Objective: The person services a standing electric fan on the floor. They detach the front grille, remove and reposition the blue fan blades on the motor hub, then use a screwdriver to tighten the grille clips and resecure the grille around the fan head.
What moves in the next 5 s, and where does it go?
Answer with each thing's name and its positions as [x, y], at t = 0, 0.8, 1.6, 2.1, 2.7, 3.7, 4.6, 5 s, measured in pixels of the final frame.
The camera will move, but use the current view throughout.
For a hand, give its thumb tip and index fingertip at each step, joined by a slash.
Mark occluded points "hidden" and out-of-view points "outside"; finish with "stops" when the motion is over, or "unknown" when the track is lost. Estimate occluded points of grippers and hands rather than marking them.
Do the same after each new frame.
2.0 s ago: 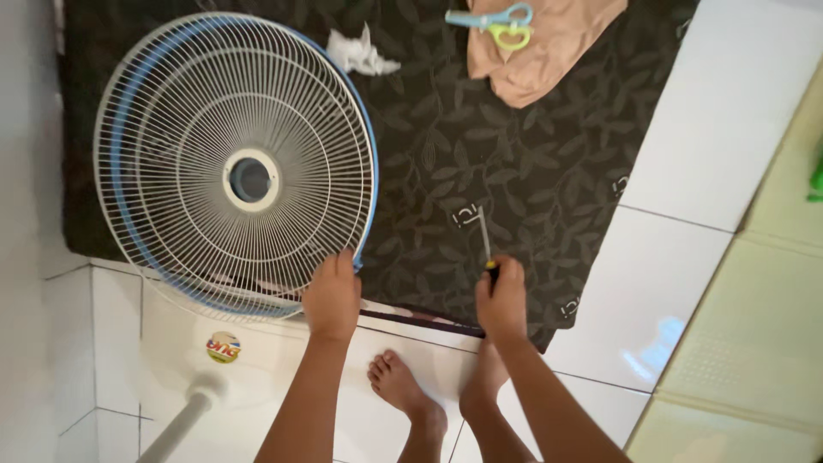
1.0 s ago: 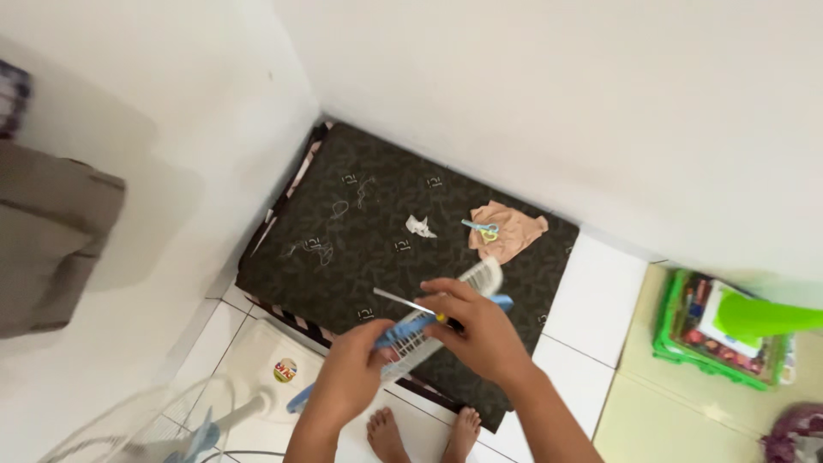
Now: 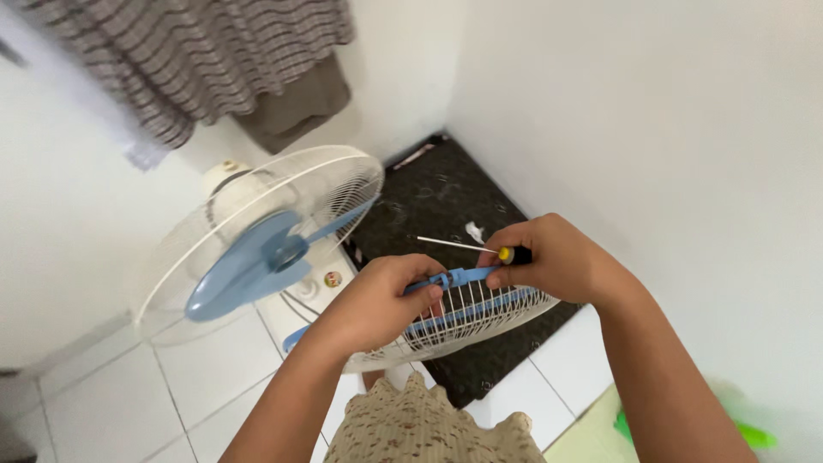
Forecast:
white wire fan grille with blue rim: [437, 322] [291, 310] [278, 292] [249, 289] [257, 271] [225, 284] [261, 274] [264, 283]
screwdriver with black and yellow handle: [498, 253] [347, 241] [315, 187] [271, 185] [266, 149] [235, 161] [240, 188] [255, 216]
left hand: [439, 295]/[445, 287] [284, 316]/[295, 300] [197, 342]/[193, 329] [148, 342]/[148, 334] [124, 369]/[136, 362] [229, 361]/[244, 350] [251, 323]/[256, 298] [254, 330]/[253, 300]
right hand: [491, 285]/[488, 269] [339, 276]/[344, 258] [324, 219]/[328, 213] [285, 218]/[292, 211] [282, 183]/[285, 179] [247, 198]/[255, 192] [240, 217]/[245, 199] [248, 225]/[237, 213]

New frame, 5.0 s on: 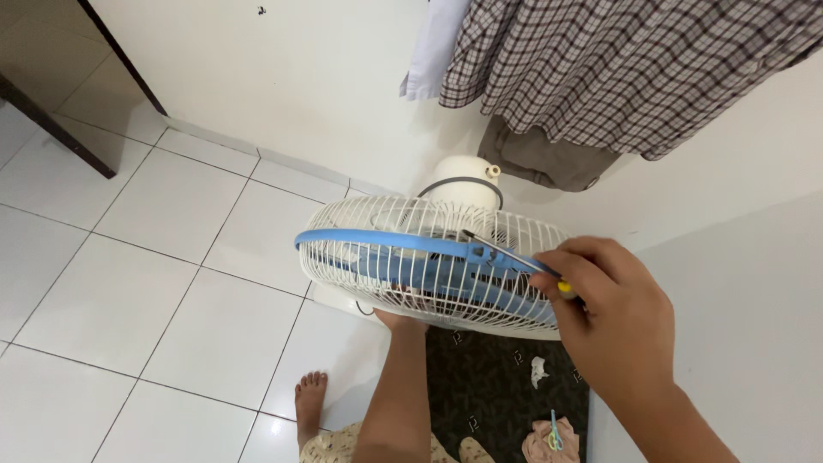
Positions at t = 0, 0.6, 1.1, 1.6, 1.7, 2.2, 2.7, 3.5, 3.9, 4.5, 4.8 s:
white wire fan grille with blue rim: [440, 283] [443, 296] [430, 290] [424, 288] [424, 287] [429, 290] [428, 291] [423, 279] stops
screwdriver with black and yellow handle: [556, 280] [558, 284] [543, 275] [541, 281] [541, 285] [541, 284] [536, 284] [505, 299] [492, 299] [483, 296] [485, 295]
left hand: [369, 284]/[390, 263] [372, 286]/[393, 265] [356, 287]/[381, 273] [350, 276]/[377, 261] [349, 273]/[378, 260] [355, 269]/[367, 252] [353, 274]/[368, 255] [345, 269]/[367, 248] [351, 269]/[367, 251] [353, 269]/[367, 247] [351, 270]/[373, 251]
right hand: [542, 279]/[544, 263] [531, 281]/[540, 265] [512, 270]/[523, 255] [509, 275]/[521, 260] [509, 276]/[520, 259] [511, 272]/[521, 255] [507, 272]/[515, 252] [472, 271]/[463, 231] [493, 268]/[453, 236] [479, 261]/[439, 234] [481, 261]/[444, 237]

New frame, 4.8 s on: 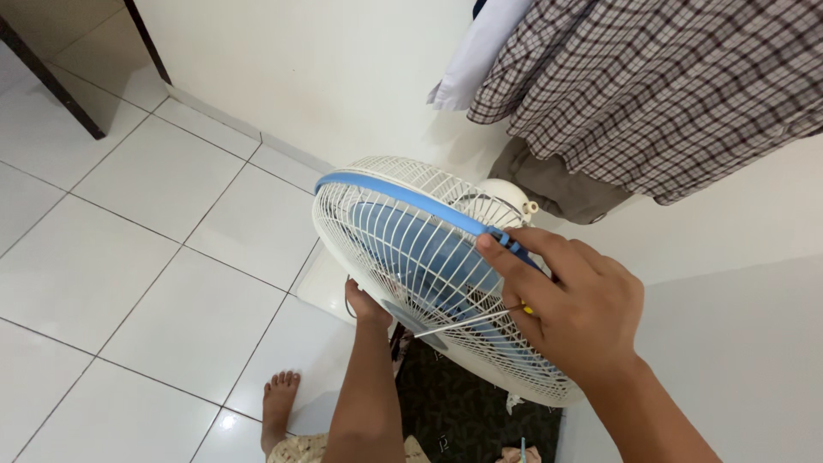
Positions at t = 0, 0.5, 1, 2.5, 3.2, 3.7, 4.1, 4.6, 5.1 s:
screwdriver with black and yellow handle: [518, 309] [519, 319] [527, 322] [536, 326] [534, 329] [535, 322] [539, 319] [537, 326] [538, 328]
right hand: [516, 273]/[486, 243] [517, 279]/[485, 246] [521, 282]/[488, 250] [523, 289]/[496, 258] [519, 289]/[494, 261] [521, 287]/[495, 252] [526, 280]/[498, 249] [521, 283]/[493, 255] [524, 291]/[499, 259]

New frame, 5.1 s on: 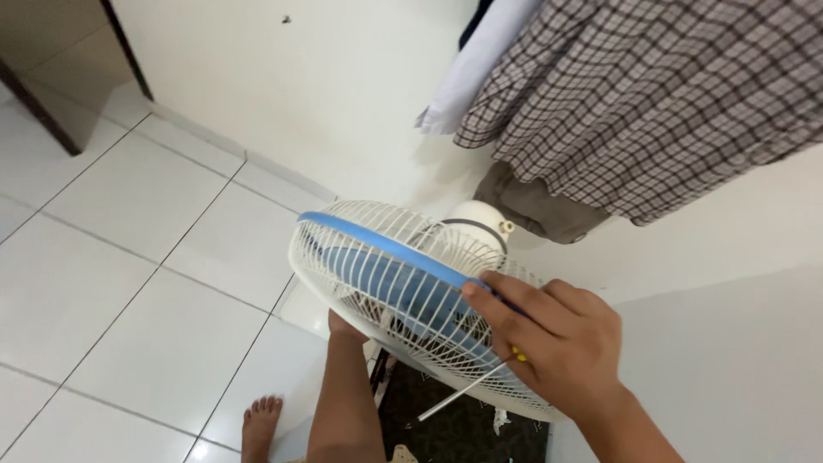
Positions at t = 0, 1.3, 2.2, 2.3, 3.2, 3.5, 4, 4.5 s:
screwdriver with black and yellow handle: [513, 358] [522, 350] [509, 340] [513, 338] [525, 347] [528, 348] [525, 350] [524, 357]
right hand: [499, 319]/[473, 289] [505, 306]/[481, 281] [502, 308]/[468, 276] [504, 300]/[482, 259] [504, 291]/[510, 285] [506, 291]/[513, 291] [501, 300]/[499, 277] [508, 310]/[485, 285]

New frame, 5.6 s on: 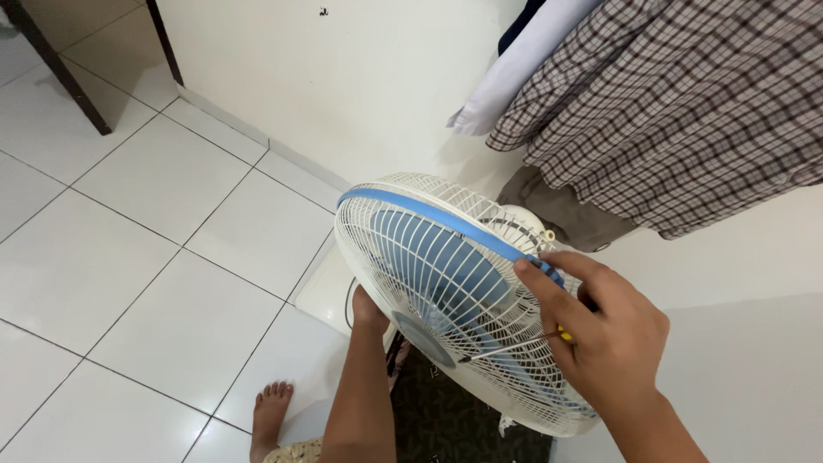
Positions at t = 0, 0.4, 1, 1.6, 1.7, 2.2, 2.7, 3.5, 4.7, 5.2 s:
screwdriver with black and yellow handle: [557, 334] [542, 321] [527, 322] [538, 336] [539, 337] [538, 338] [534, 325] [535, 322] [572, 356] [567, 352]
left hand: [371, 268]/[387, 259] [368, 265]/[389, 253] [373, 276]/[390, 270] [374, 276]/[395, 267] [374, 278]/[395, 271] [376, 278]/[396, 269] [361, 282]/[392, 266] [354, 273]/[387, 254] [362, 266]/[394, 251] [365, 268]/[389, 254]
right hand: [548, 294]/[520, 263] [540, 289]/[512, 252] [530, 290]/[505, 248] [540, 299]/[518, 258] [542, 301]/[517, 259] [539, 302]/[517, 261] [530, 297]/[513, 255] [532, 277]/[528, 242] [552, 306]/[558, 305] [548, 299]/[555, 302]

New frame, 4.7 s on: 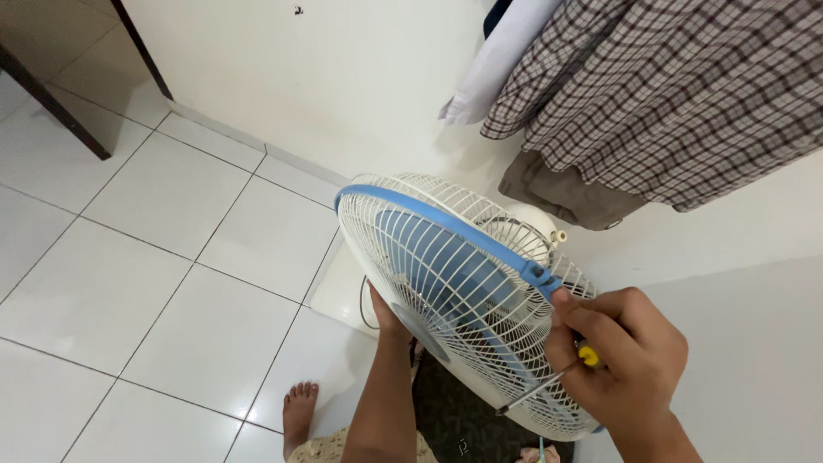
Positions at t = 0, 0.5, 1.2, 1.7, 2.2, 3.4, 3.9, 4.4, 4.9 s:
white wire fan grille with blue rim: [457, 310] [457, 307] [458, 318] [453, 320] [451, 329] [452, 321] [454, 313] [452, 314] [454, 321]
screwdriver with black and yellow handle: [580, 360] [575, 357] [569, 363] [571, 362] [566, 371] [574, 378] [586, 380] [594, 379] [606, 395]
left hand: [364, 269]/[396, 249] [367, 269]/[391, 252] [383, 280]/[403, 272] [374, 274]/[396, 268] [376, 284]/[396, 275] [390, 290]/[404, 283] [379, 296]/[395, 281] [398, 295]/[404, 288] [397, 288]/[410, 288]
right hand: [556, 307]/[561, 307] [550, 300]/[558, 305] [545, 308]/[553, 313] [543, 311]/[562, 307] [536, 319]/[546, 299] [552, 325]/[539, 301] [554, 323]/[561, 326] [562, 320]/[560, 313] [563, 325]/[562, 323]

